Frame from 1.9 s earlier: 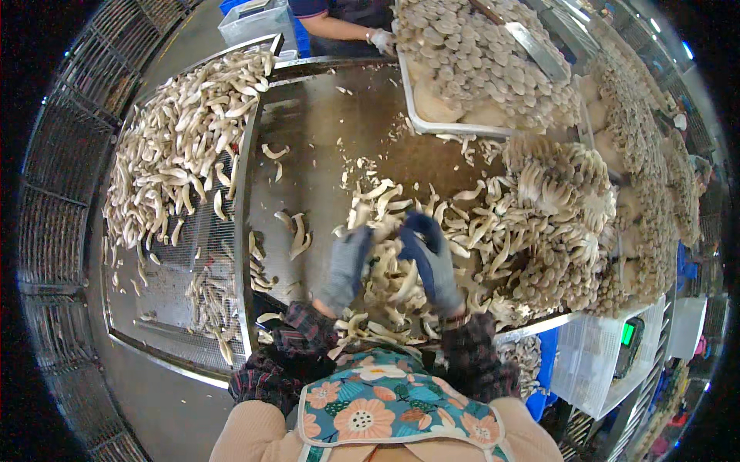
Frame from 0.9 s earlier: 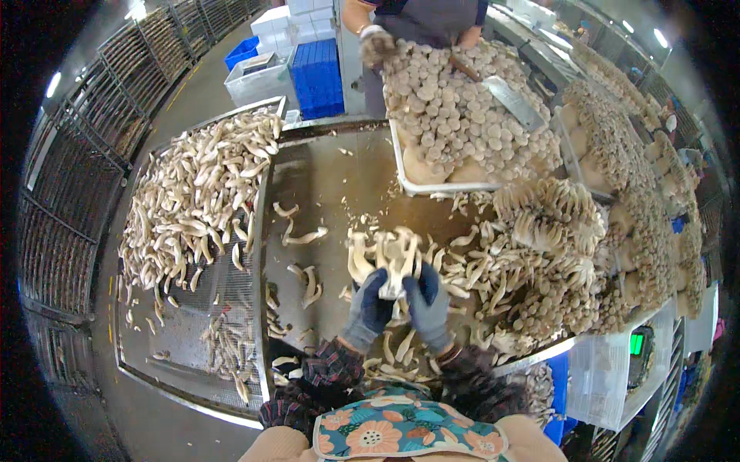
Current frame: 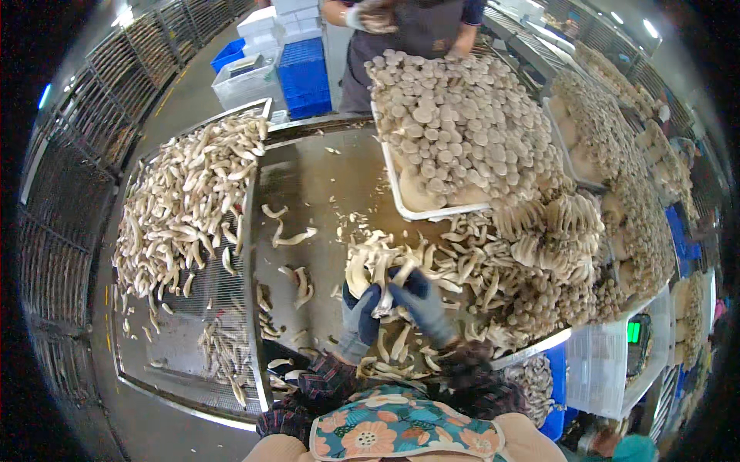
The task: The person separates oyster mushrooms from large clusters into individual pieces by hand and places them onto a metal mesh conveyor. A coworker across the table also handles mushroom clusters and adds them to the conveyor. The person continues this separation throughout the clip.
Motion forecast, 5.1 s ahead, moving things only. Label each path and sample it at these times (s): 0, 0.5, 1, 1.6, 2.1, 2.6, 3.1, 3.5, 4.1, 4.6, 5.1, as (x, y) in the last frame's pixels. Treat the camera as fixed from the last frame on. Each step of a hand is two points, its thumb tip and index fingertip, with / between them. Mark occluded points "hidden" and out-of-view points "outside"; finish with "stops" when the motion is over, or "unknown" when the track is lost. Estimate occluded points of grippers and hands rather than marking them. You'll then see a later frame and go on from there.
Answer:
pale long-stemmed mushroom cluster: (373, 273) (359, 274) (381, 286) (373, 289) (377, 281) (384, 296) hidden hidden hidden hidden hidden
left hand: (369, 287)/(361, 267) (366, 291)/(361, 276) (373, 304)/(362, 286) (354, 299)/(347, 283) (356, 293)/(355, 280) (372, 283)/(384, 288) (326, 285)/(343, 283) (364, 297)/(370, 285) (360, 281)/(363, 272) (447, 349)/(448, 332) (406, 324)/(408, 307)
right hand: (394, 286)/(403, 277) (386, 300)/(392, 294) (382, 297)/(385, 291) (377, 300)/(375, 297) (373, 291)/(383, 270) (386, 300)/(385, 291) (512, 355)/(513, 344) (439, 330)/(452, 316) (417, 293)/(456, 265) (511, 360)/(533, 357) (432, 324)/(418, 304)

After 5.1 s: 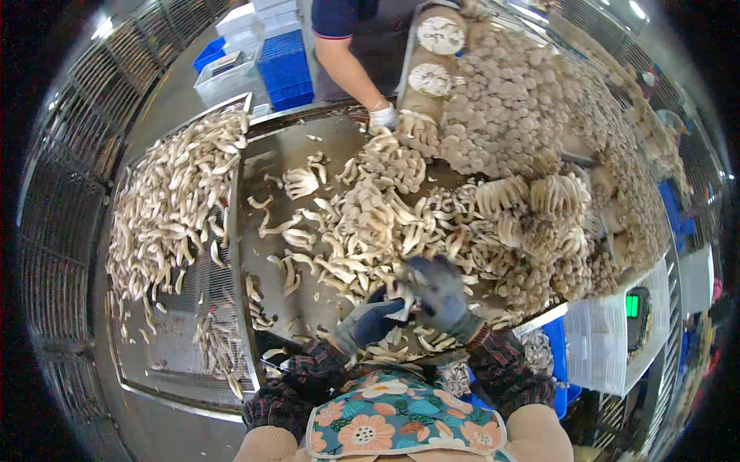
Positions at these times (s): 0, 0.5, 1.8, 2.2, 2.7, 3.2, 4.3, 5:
small mushroom clump: (404, 297) (393, 283) hidden hidden hidden hidden hidden hidden
fan-shaped mushroom cluster: (501, 196) (501, 196) (501, 196) (482, 199) (370, 256) (365, 262) (361, 274) hidden
left hand: (398, 304)/(400, 288) (381, 292)/(369, 271) (335, 219)/(315, 190) (400, 290)/(392, 259) (376, 281)/(382, 278) (377, 279)/(352, 258) (379, 287)/(378, 269) (372, 284)/(361, 269)
right hand: (424, 303)/(409, 283) (400, 289)/(403, 278) (393, 291)/(396, 267) (474, 243)/(481, 231) (397, 288)/(407, 283) (384, 274)/(390, 264) (378, 284)/(377, 274) (410, 255)/(413, 229)

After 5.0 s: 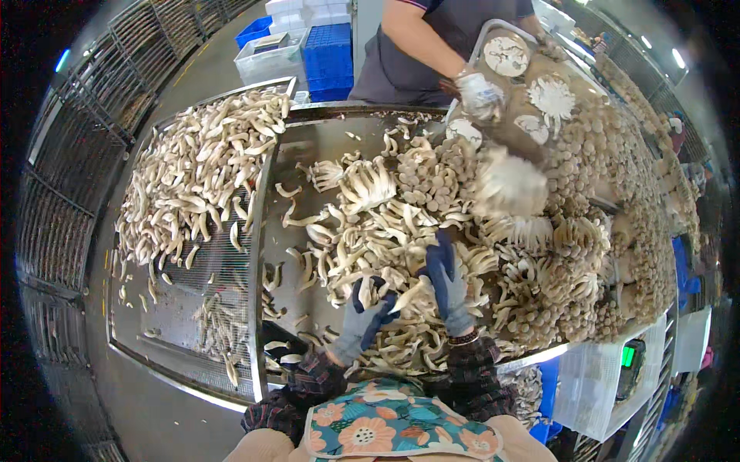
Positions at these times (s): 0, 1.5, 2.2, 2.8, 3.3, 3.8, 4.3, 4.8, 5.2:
large thick-stemmed mushroom cluster: (444, 273) (444, 273) (444, 273) (444, 273) (444, 273) (444, 273) (444, 273) (417, 268) (390, 263)
left hand: (389, 296)/(379, 280) (425, 348)/(426, 343) (371, 299)/(376, 292) (329, 289)/(323, 277) (338, 261)/(328, 233) (363, 297)/(360, 287) (344, 290)/(345, 283) (445, 294)/(452, 266) (380, 277)/(381, 246)
right hand: (429, 273)/(437, 249) (377, 259)/(391, 232) (385, 299)/(386, 285) (354, 242)/(353, 237) (515, 313)/(521, 291) (388, 309)/(391, 303) (380, 314)/(383, 301) (438, 280)/(448, 263) (399, 250)/(403, 230)

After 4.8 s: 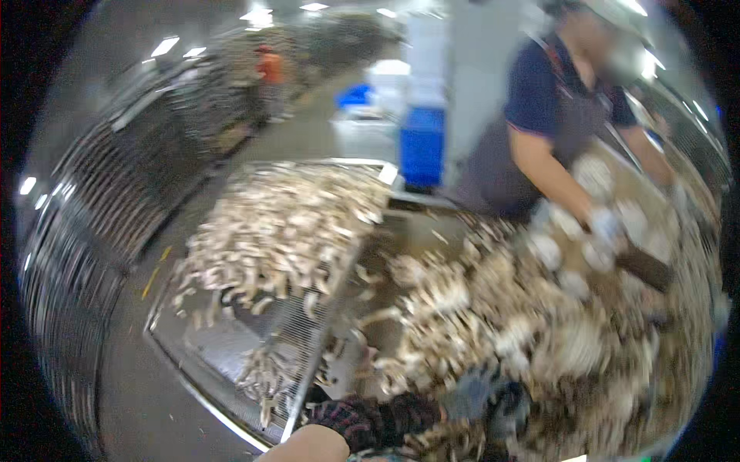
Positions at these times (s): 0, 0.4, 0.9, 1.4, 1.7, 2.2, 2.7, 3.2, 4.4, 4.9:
large thick-stemmed mushroom cluster: (478, 378) (458, 369) (468, 390) (442, 380) (425, 374) (409, 370) (420, 374) (419, 371) (439, 372) (450, 381)
left hand: (493, 403)/(507, 380) (442, 380)/(451, 352) (449, 370)/(458, 352) (425, 395)/(429, 377) (404, 382)/(424, 371) (394, 373)/(417, 364) (409, 383)/(417, 367) (424, 394)/(417, 369) (444, 397)/(430, 363) (442, 396)/(428, 371)
right hand: (491, 390)/(505, 377) (465, 358)/(474, 340) (466, 354)/(474, 331) (426, 411)/(451, 395) (462, 407)/(468, 403) (455, 395)/(464, 392) (434, 386)/(449, 371) (450, 382)/(461, 368) (463, 361)/(459, 351) (496, 360)/(482, 354)

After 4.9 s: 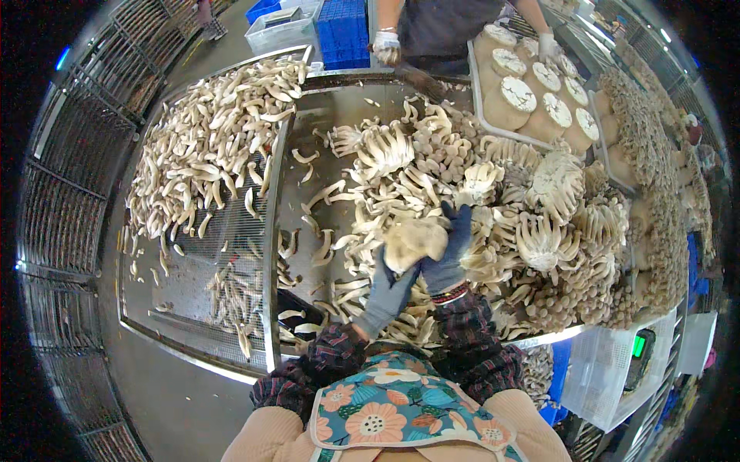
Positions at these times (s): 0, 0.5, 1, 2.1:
large thick-stemmed mushroom cluster: (413, 244) (386, 228) (391, 244) hidden
left hand: (409, 263)/(387, 239) (394, 257)/(372, 228) (393, 255)/(389, 240) (335, 242)/(347, 245)
right hand: (458, 211)/(440, 206) (402, 235)/(404, 212) (423, 250)/(421, 246) (432, 308)/(434, 288)

